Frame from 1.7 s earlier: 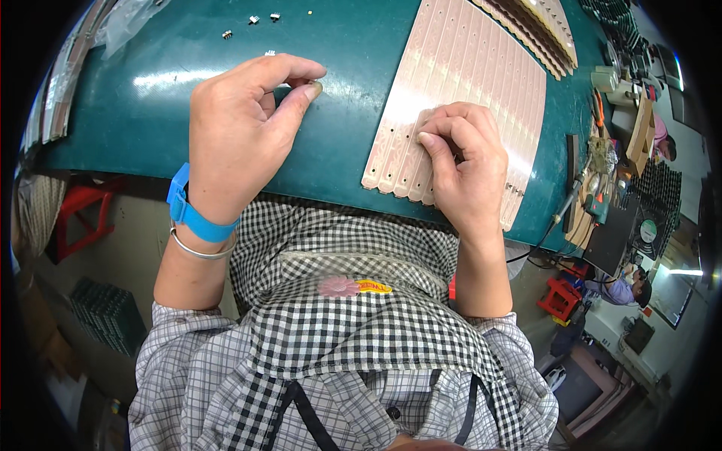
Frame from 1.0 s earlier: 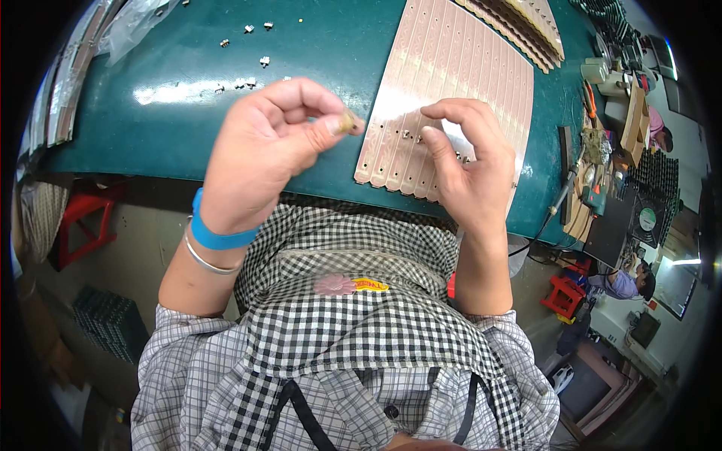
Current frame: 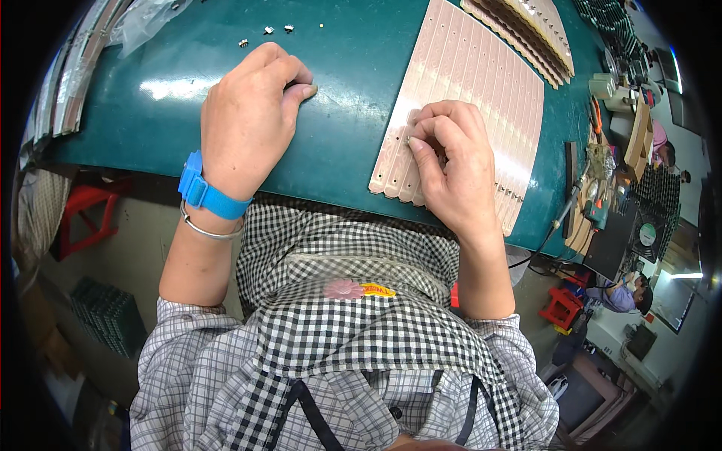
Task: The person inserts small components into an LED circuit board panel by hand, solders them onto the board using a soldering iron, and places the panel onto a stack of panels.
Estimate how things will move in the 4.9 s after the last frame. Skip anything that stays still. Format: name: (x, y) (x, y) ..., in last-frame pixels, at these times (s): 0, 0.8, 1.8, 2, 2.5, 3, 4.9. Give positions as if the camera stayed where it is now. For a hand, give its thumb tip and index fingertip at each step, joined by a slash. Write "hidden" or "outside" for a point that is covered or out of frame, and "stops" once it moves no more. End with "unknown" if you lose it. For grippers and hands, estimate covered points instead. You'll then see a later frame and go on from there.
LED circuit board panel: (466, 99) (466, 99) (466, 99) (466, 99) (466, 99) (462, 104) (531, 161)
small switch component: (312, 85) (315, 82) (406, 140) (398, 134) hidden hidden hidden
left hand: (300, 86)/(300, 76) (306, 84)/(314, 67) (365, 135)/(370, 123) (353, 159)/(353, 142) (362, 177)/(361, 169) (360, 174)/(360, 171) (373, 113)/(407, 91)
right hand: (423, 142)/(426, 138) (423, 146)/(425, 138) (415, 144)/(422, 137) (413, 138)/(417, 132) (413, 136)/(415, 128) (404, 132)/(404, 126) (577, 255)/(584, 206)

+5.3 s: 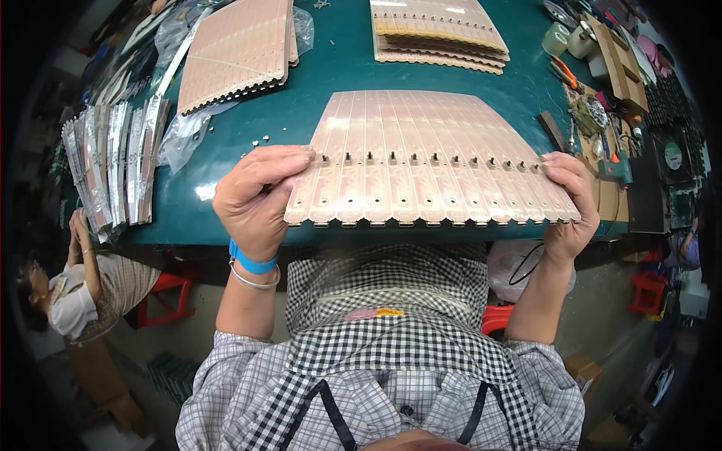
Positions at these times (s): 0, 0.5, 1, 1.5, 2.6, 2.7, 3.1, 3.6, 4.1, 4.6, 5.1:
LED circuit board panel: (415, 152) (421, 151) (436, 153) (430, 154) (415, 149) (416, 149) (416, 147) (424, 145) (425, 141) (415, 153) (410, 154)
left hand: (307, 176)/(304, 158) (302, 168)/(302, 158) (301, 176)/(287, 148) (306, 180)/(294, 148) (322, 174)/(319, 150) (323, 173)/(318, 151) (325, 179)/(315, 145) (308, 170)/(291, 127) (312, 155)/(270, 98) (317, 163)/(277, 112) (323, 168)/(278, 116)
right hand: (552, 213)/(549, 168) (556, 214)/(551, 168) (554, 208)/(563, 157) (541, 194)/(534, 160) (545, 214)/(536, 166) (543, 212)/(535, 167) (540, 202)/(544, 162) (510, 225)/(515, 160) (529, 315)/(526, 178) (458, 140)/(453, 132) (451, 152)/(444, 142)

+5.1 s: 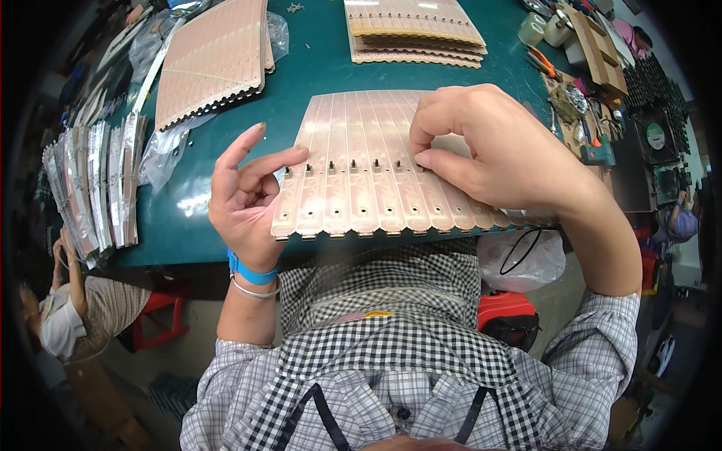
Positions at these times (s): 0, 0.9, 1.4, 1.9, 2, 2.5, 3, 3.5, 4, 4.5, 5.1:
LED circuit board panel: (395, 157) (410, 156) (405, 154) (404, 152) (404, 153) (408, 155) (404, 156) (403, 158) (393, 162) (406, 162) (415, 142)
left hand: (308, 178)/(258, 128) (276, 176)/(251, 146) (271, 173)/(248, 149) (281, 171)/(251, 148) (282, 172)/(251, 149) (294, 176)/(254, 152) (293, 174)/(255, 157) (296, 175)/(258, 158) (304, 186)/(264, 162) (312, 202)/(273, 178) (314, 179)/(263, 153)
right hand: (437, 152)/(429, 143) (557, 162)/(551, 147) (523, 184)/(528, 164) (527, 186)/(533, 162) (539, 197)/(541, 167) (488, 149)/(483, 140) (478, 162)/(475, 152) (473, 163)/(471, 147) (465, 174)/(460, 164) (383, 144)/(386, 124) (401, 225)/(423, 214)

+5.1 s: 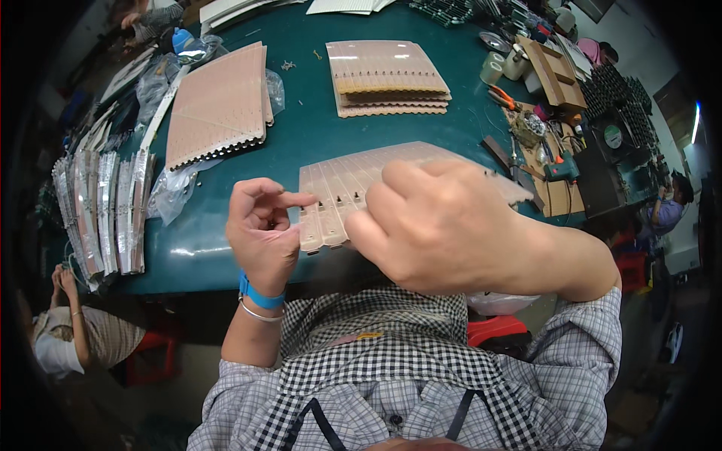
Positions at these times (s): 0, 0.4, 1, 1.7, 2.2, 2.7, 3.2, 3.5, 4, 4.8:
LED circuit board panel: (395, 180) (464, 107) (448, 198) (400, 187) stops
soldering iron: (519, 154) (519, 154) (519, 154) (519, 154) (529, 162) (505, 154) (430, 158) (438, 156) (532, 188) (533, 183)
dark flat metal bar: (504, 160) (504, 160) (504, 160) (504, 160) (510, 163) (479, 161) (401, 200) (402, 201) (412, 199) (412, 199)
left hand: (317, 211)/(277, 189) (312, 224)/(288, 204) (415, 306)/(420, 293) (341, 257)/(337, 263) (311, 246)/(300, 224) (271, 201)/(277, 191) (282, 236)/(288, 216) (326, 230)/(333, 224) (422, 221)/(428, 218) (458, 222)/(463, 213)
right hand: (388, 233)/(403, 223) (539, 86)/(543, 106) (544, 218)/(530, 217) (522, 209)/(518, 200) (517, 181)/(519, 169) (493, 177)/(499, 165) (427, 205)/(424, 186) (430, 204)/(428, 184) (531, 250)/(540, 234) (524, 241)/(532, 234)

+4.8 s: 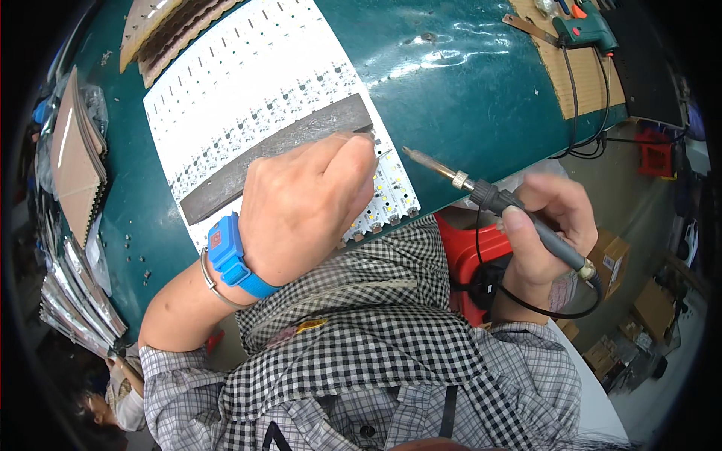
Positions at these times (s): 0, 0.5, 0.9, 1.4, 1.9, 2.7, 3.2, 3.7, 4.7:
soldering iron: (508, 209) (497, 196) (487, 204) (485, 207) (469, 208) (470, 216) (448, 211) (469, 212) (416, 228)
thin solder wire: (385, 152) (384, 150) (385, 154) (362, 163) (368, 159) (343, 175) (350, 167) (354, 182) (333, 176)
left hand: (361, 173)/(359, 163) (359, 168)/(357, 167) (364, 171)/(362, 165) (343, 179)/(343, 172) (342, 187)/(350, 169) (321, 190)/(319, 183) (327, 194)/(333, 174) (323, 190)/(322, 185) (319, 188)/(315, 184)
right hand: (511, 200)/(531, 184) (491, 198)/(509, 182) (479, 216)/(503, 190) (478, 216)/(502, 193) (463, 217)/(490, 194) (476, 220)/(501, 196) (449, 220)/(476, 196) (470, 225)/(497, 196) (422, 236)/(449, 210)

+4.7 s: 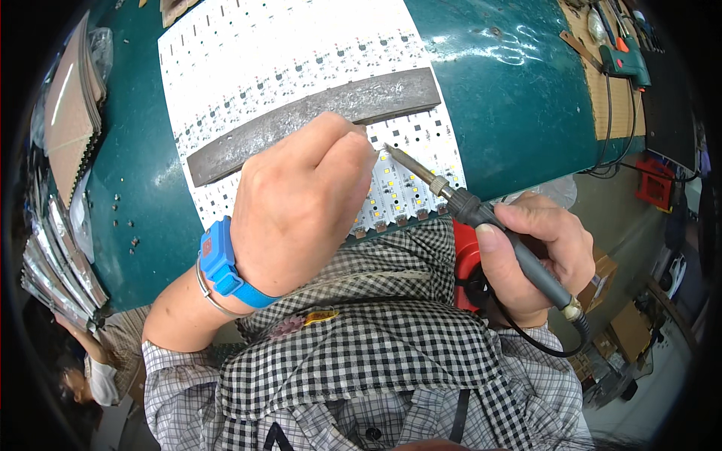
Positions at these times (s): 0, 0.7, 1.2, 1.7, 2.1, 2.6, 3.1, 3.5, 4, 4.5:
soldering iron: (483, 221) (506, 233) (495, 216) (477, 219) (464, 223) (491, 225) (446, 223) (438, 229) (451, 229) (423, 232)
thin solder wire: (380, 151) (354, 176) (356, 159) (358, 158) (359, 155) (346, 170) (338, 165) (340, 168) (310, 176) (323, 171)
left hand: (359, 161)/(360, 156) (323, 180)/(321, 180) (333, 182)/(338, 150) (334, 179)/(338, 149) (340, 169)/(338, 165) (317, 183)/(309, 182) (323, 178)/(319, 175) (323, 179)/(324, 172) (296, 186)/(288, 190) (308, 185)/(304, 179)
right hand: (471, 229)/(506, 207) (495, 257)/(538, 214) (488, 221)/(520, 206) (469, 229)/(502, 207) (451, 238)/(490, 214) (484, 242)/(523, 216) (439, 239)/(475, 212) (435, 245)/(471, 217) (450, 246)/(486, 219) (414, 249)/(451, 223)

